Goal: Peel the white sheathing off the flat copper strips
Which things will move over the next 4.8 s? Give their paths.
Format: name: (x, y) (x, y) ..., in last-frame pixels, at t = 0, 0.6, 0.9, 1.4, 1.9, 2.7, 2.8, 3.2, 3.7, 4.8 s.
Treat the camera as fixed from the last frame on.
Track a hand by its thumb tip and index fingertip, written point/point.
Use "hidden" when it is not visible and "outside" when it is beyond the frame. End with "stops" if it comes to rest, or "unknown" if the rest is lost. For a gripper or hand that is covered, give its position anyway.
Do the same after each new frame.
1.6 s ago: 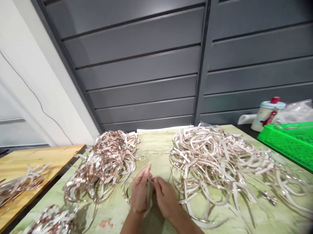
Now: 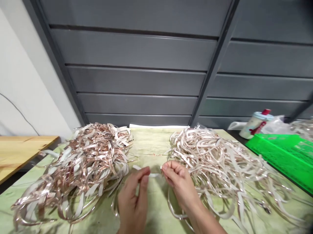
white-sheathed flat copper strip: (154, 175) (151, 178) (152, 176) (155, 179) (150, 175) (158, 181) (158, 181) (155, 182) (147, 176) (154, 179)
left hand: (146, 179)/(147, 169) (151, 175)/(152, 180) (148, 174)/(149, 178) (150, 176)/(152, 177) (144, 172)/(146, 172) (150, 176)/(153, 176) (149, 176)/(153, 175) (154, 179)/(156, 178) (145, 173)/(148, 170) (155, 179)/(157, 181)
right hand: (162, 164)/(165, 174) (153, 173)/(155, 183) (157, 170)/(158, 179) (159, 168)/(161, 178) (165, 166)/(165, 174) (167, 162)/(168, 174) (167, 162)/(168, 174) (165, 165)/(168, 173) (152, 178)/(153, 180) (161, 168)/(162, 176)

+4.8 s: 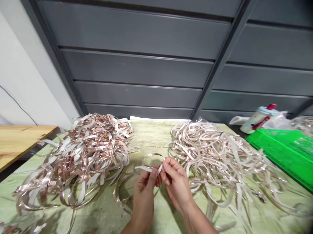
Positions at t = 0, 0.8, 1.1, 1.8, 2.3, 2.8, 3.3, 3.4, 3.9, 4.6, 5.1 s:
white-sheathed flat copper strip: (156, 170) (149, 165) (149, 168) (146, 165) (150, 168) (152, 170) (144, 165) (145, 166) (148, 166) (148, 166) (147, 169)
left hand: (157, 170)/(159, 172) (148, 170)/(148, 163) (148, 167)/(154, 167) (142, 167)/(146, 163) (144, 165)/(148, 165) (151, 168)/(152, 167) (141, 164)/(143, 162) (144, 165)/(147, 163) (144, 165)/(145, 164) (148, 164)/(149, 165) (144, 164)/(143, 167)
right hand: (164, 159)/(165, 167) (153, 163)/(156, 172) (152, 161)/(154, 171) (147, 165)/(152, 171) (156, 159)/(160, 169) (160, 160)/(163, 167) (155, 162)/(158, 163) (150, 164)/(152, 169) (155, 160)/(157, 171) (155, 161)/(156, 170) (161, 163)/(163, 169)

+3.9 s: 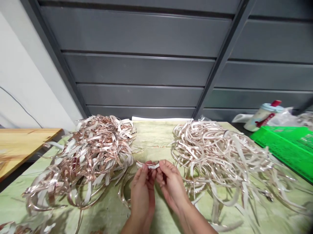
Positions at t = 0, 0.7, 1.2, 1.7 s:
right hand: (159, 160)/(161, 171) (160, 161)/(161, 170) (165, 162)/(167, 169) (173, 166)/(174, 169)

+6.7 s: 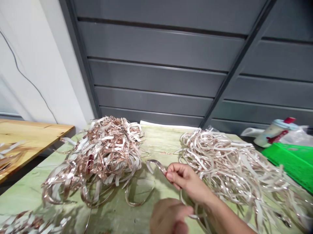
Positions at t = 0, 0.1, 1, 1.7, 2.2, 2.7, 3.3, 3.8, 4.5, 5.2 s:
white-sheathed flat copper strip: (161, 168) (169, 166) (176, 193) (168, 197) (170, 197) (164, 197) (165, 189) (172, 181) (175, 183) (172, 179)
right hand: (165, 174)/(169, 180) (173, 173)/(177, 182) (173, 169)/(176, 177) (168, 180)/(170, 187) (170, 187)/(174, 196) (168, 194)/(167, 201) (170, 198)/(166, 205) (175, 174)/(176, 183) (180, 179)/(178, 185) (174, 174)/(176, 186)

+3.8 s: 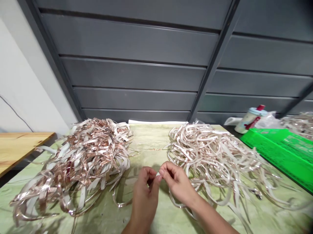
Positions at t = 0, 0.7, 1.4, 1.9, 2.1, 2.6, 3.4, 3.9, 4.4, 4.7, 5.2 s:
white-sheathed flat copper strip: (157, 175) (160, 176) (157, 173) (154, 173) (154, 174) (152, 174) (148, 172) (155, 174) (148, 170) (149, 173) (152, 174)
left hand: (160, 175)/(156, 176) (162, 178)/(160, 179) (155, 173)/(159, 176) (152, 176)/(155, 175) (149, 173)/(152, 174) (148, 173)/(150, 175) (150, 173)/(154, 173) (147, 171)/(150, 171) (140, 167)/(141, 166) (145, 172)/(148, 169) (148, 171)/(149, 170)
right hand: (159, 168)/(162, 177) (164, 172)/(163, 179) (158, 168)/(160, 180) (155, 170)/(156, 181) (155, 168)/(157, 180) (155, 167)/(158, 180) (153, 167)/(156, 179) (161, 158)/(166, 169) (172, 155)/(169, 159) (151, 169)/(156, 178) (159, 158)/(163, 170)

